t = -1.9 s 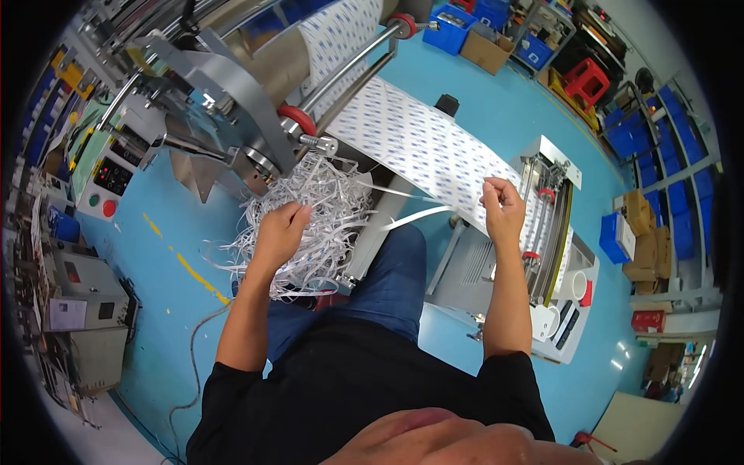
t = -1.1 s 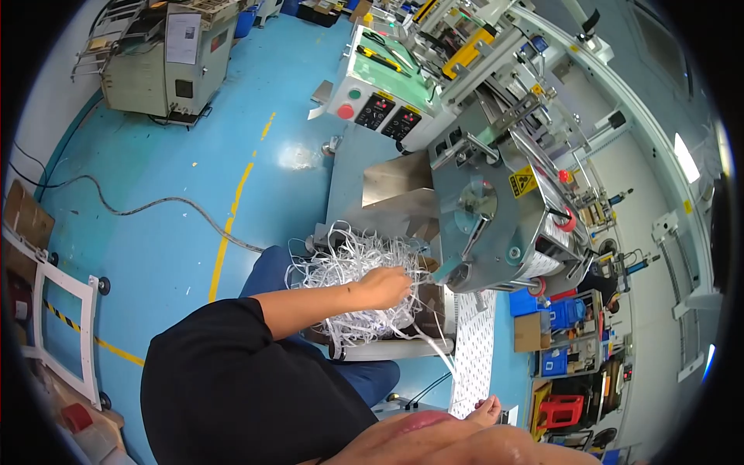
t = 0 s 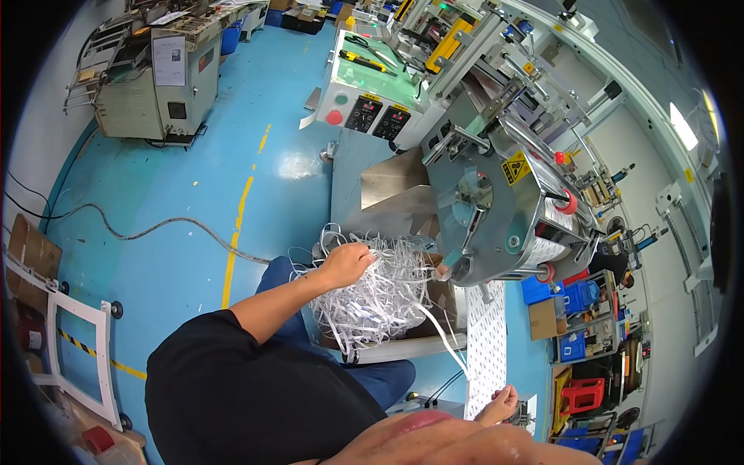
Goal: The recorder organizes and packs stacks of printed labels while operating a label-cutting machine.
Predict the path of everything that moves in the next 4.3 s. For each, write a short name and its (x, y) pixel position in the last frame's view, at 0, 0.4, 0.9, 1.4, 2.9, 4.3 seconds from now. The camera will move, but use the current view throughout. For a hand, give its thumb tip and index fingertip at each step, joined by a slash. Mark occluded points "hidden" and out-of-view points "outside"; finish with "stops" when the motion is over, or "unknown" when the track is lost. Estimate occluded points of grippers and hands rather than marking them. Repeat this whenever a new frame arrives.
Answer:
tangle of white paper trim strips: (370, 291) (371, 291) (372, 290) (369, 288) (409, 306) (401, 307)
left hand: (372, 258)/(363, 261) (377, 256)/(365, 260) (377, 258)/(369, 260) (361, 242)/(360, 248) (320, 211)/(326, 220) (307, 188)/(311, 199)
right hand: (510, 387)/(507, 386) (508, 388)/(506, 387) (508, 388)/(505, 386) (506, 388)/(504, 387) (498, 386)/(497, 384) (495, 386)/(494, 384)

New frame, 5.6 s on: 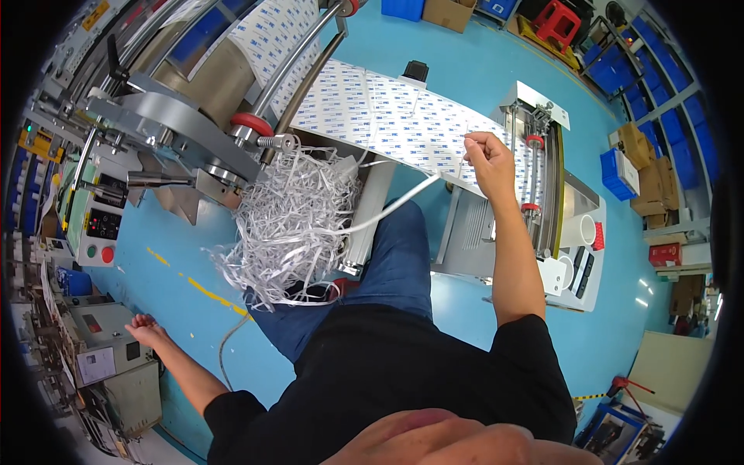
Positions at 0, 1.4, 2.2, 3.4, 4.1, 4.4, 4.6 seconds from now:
tangle of white paper trim strips: (293, 227) (293, 225) (289, 226) (262, 260) stops
left hand: (127, 325)/(134, 314) (280, 215)/(276, 216) (277, 225)/(275, 226) (250, 237)/(253, 231) (251, 237)/(251, 241) (206, 255)/(216, 258) (201, 261)/(208, 256)
right hand: (469, 141)/(466, 139) (467, 148)/(466, 144) (461, 149)/(460, 146) (482, 124)/(481, 125) stops

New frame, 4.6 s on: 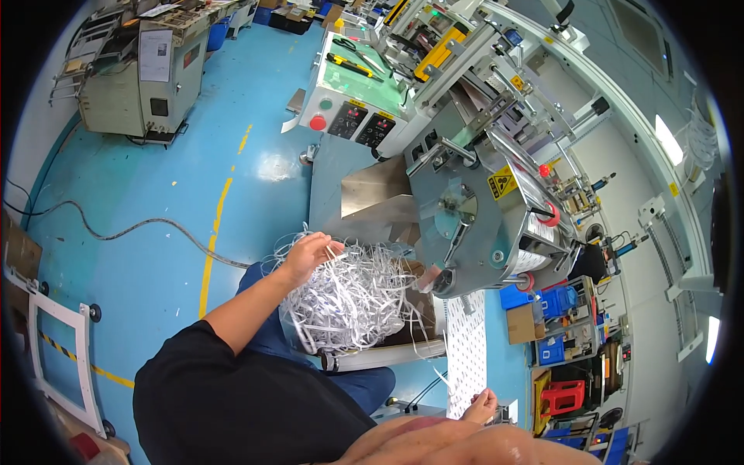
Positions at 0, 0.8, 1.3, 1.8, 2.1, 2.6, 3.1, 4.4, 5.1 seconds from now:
tangle of white paper trim strips: (346, 298) (350, 298) (340, 294) (345, 295) (351, 304) (347, 301) (328, 291) (345, 299) (369, 311)
left hand: (327, 236)/(333, 243) (342, 237)/(341, 249) (286, 214)/(286, 229) (281, 202)/(274, 215) (289, 200)/(286, 215) (283, 210)/(275, 213) (261, 156)/(261, 167) (237, 152)/(234, 161) (401, 344)/(398, 332)

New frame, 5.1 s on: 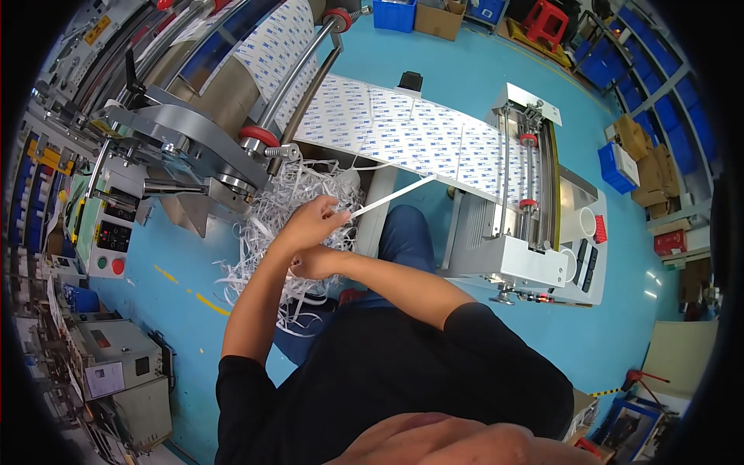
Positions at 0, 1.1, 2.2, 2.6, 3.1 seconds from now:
tangle of white paper trim strips: (296, 238) (301, 235) (309, 228) (303, 232) (303, 238)
left hand: (344, 215)/(335, 208) (299, 201)/(297, 214) (266, 239)/(260, 226) (251, 246)/(254, 248) (232, 284)/(243, 278)
right hand: (289, 268)/(289, 262) (326, 281)/(320, 272) (383, 209)/(382, 204) (418, 247)/(408, 231) (441, 161)/(434, 154)

